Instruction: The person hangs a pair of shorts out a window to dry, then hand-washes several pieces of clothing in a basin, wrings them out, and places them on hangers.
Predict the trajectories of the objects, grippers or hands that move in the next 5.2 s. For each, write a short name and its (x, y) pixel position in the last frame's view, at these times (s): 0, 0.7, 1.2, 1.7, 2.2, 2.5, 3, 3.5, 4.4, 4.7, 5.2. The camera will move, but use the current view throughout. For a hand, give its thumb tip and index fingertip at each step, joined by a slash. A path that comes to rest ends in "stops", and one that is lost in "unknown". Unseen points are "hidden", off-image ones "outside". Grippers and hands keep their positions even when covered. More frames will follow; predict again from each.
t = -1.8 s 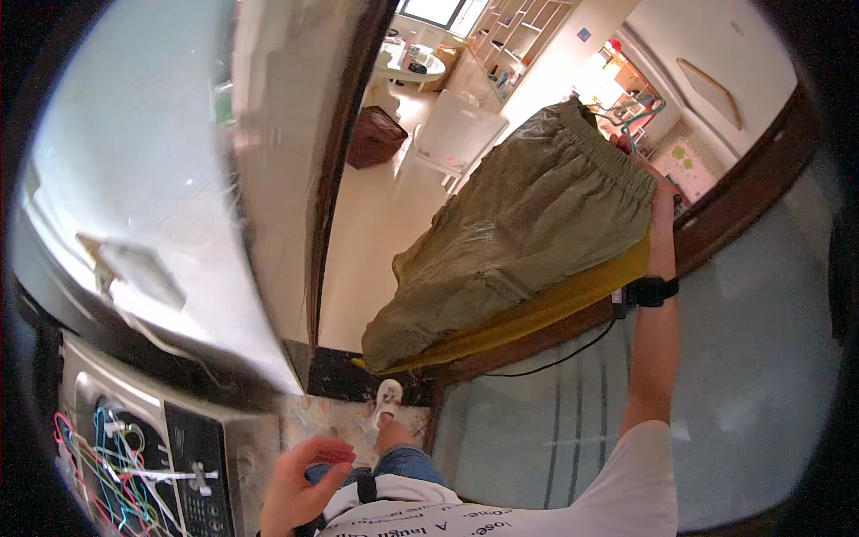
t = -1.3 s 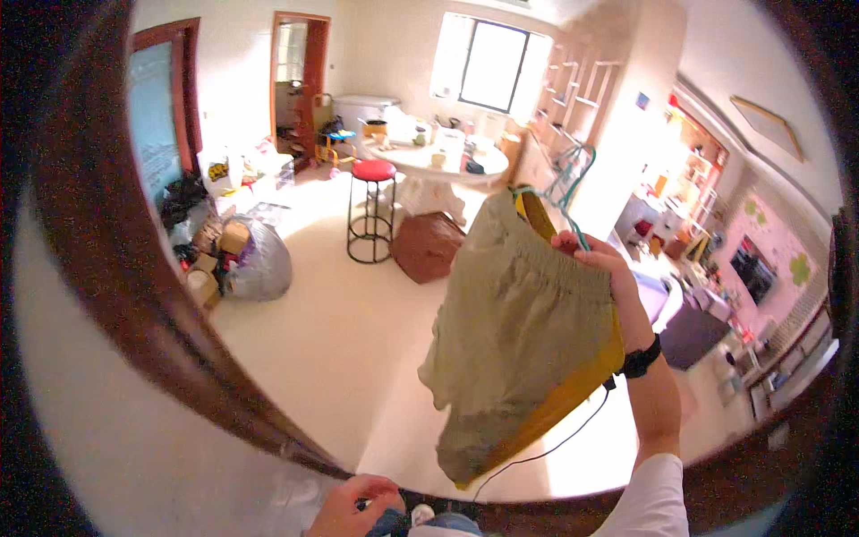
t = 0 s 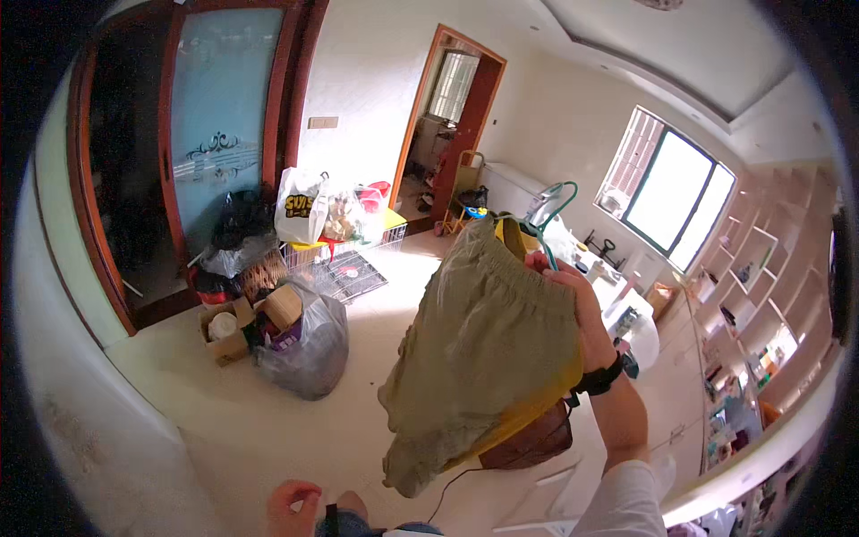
olive and yellow pants on hangers: (486, 342) (441, 186) (455, 182) (457, 168) (459, 154) (460, 127) (444, 115) (435, 110) (422, 105) (423, 104) hidden
left hand: (312, 496)/(315, 493) (389, 265)/(373, 254) (413, 209)/(430, 215) (439, 189)/(441, 195) (448, 170)/(448, 171) unknown
right hand: (546, 272)/(531, 260) (471, 150)/(462, 151) (466, 149)/(463, 147) (465, 138)/(464, 136) (470, 136)/(468, 134) (469, 130)/(466, 128) (449, 120)/(446, 118) (436, 115)/(434, 113) (416, 104)/(416, 103) (424, 100)/(425, 99) unknown

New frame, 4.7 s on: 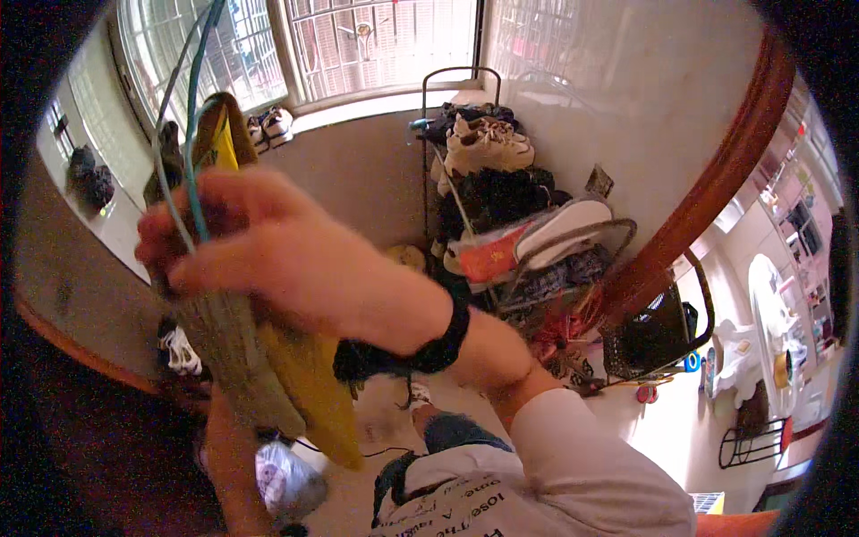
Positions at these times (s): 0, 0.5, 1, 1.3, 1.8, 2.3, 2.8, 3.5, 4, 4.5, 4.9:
olive and yellow pants on hangers: (262, 349) hidden hidden hidden hidden hidden outside outside outside (383, 26) (388, 45)

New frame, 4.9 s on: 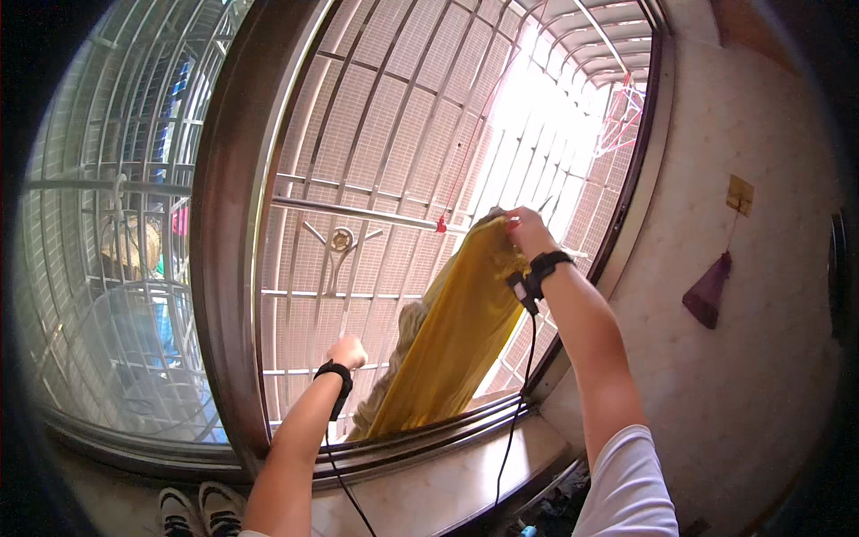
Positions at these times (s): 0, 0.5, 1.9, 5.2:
olive and yellow pants on hangers: (443, 336) (442, 351) (447, 362) hidden
left hand: (360, 357)/(356, 354) (425, 321)/(426, 325) (375, 319)/(375, 313) (491, 423)/(499, 417)
right hand: (518, 225)/(510, 217) (476, 258)/(470, 256) (489, 273)/(487, 274) unknown

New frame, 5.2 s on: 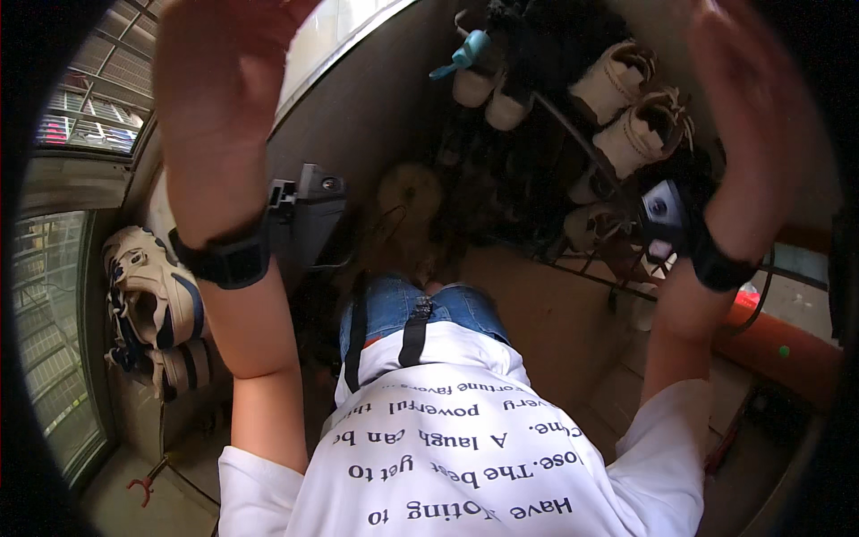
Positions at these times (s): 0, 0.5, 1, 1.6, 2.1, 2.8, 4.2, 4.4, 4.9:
left hand: outside outside (430, 63)/(442, 57) (527, 117)/(526, 121) (637, 271)/(635, 268) (711, 403)/(710, 401) (689, 288)/(682, 284) (669, 266)/(665, 265) (671, 271)/(670, 266)

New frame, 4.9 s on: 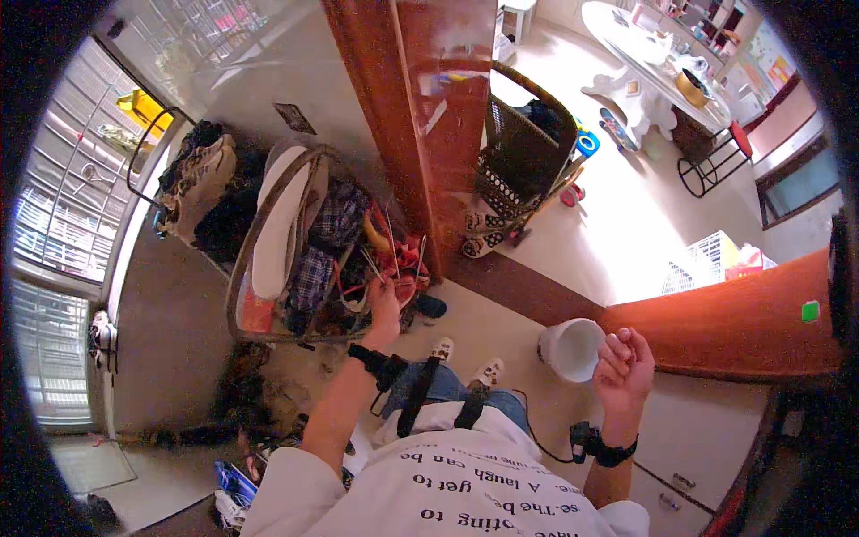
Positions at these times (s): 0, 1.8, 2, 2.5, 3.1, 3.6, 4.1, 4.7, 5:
bent thin wire hanger: (395, 266) (518, 271) (569, 290) (626, 249) (672, 175) (728, 150) (747, 140) (778, 181) (791, 177)
left hand: (391, 276)/(396, 270) (471, 285)/(482, 286) (538, 290)/(544, 290) (605, 249)/(603, 245) (658, 165)/(658, 165) (718, 134)/(717, 133) (737, 129)/(736, 130) (767, 152)/(767, 153) (782, 161)/(781, 160)
right hand: (635, 329)/(632, 336) (547, 313)/(544, 294) (592, 319)/(589, 309) (648, 268)/(641, 270) (673, 177)/(669, 178) (730, 153)/(727, 154) (750, 143)/(749, 144) (781, 187)/(779, 187) (790, 176)/(789, 176)

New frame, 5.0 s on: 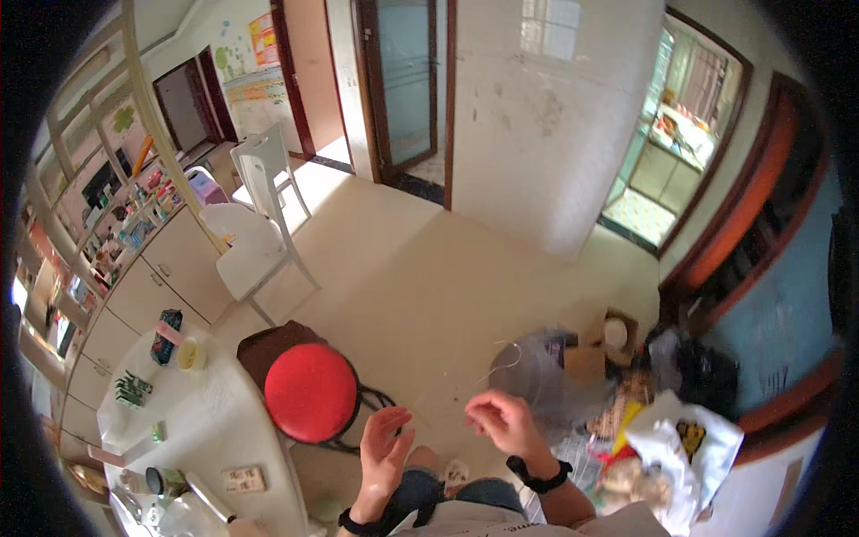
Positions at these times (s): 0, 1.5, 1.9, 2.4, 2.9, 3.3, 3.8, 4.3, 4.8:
bent thin wire hanger: (476, 392) (375, 110) (385, 102) (420, 89) (467, 64) (488, 35) (535, 28) (579, 36) (590, 43)
left hand: (411, 431)/(403, 413) (365, 115)/(363, 119) (378, 94)/(375, 94) (417, 76)/(417, 78) (449, 62)/(451, 63) (466, 55)/(467, 55) (483, 53)/(485, 54) (510, 58)/(511, 59) (528, 65)/(530, 66)
right hand: (475, 410)/(471, 409) (383, 113)/(384, 117) (388, 105)/(391, 107) (419, 91)/(421, 92) (456, 66)/(458, 67) (485, 38)/(487, 39) (530, 31)/(531, 32) (578, 36)/(580, 38) (591, 47)/(593, 49)

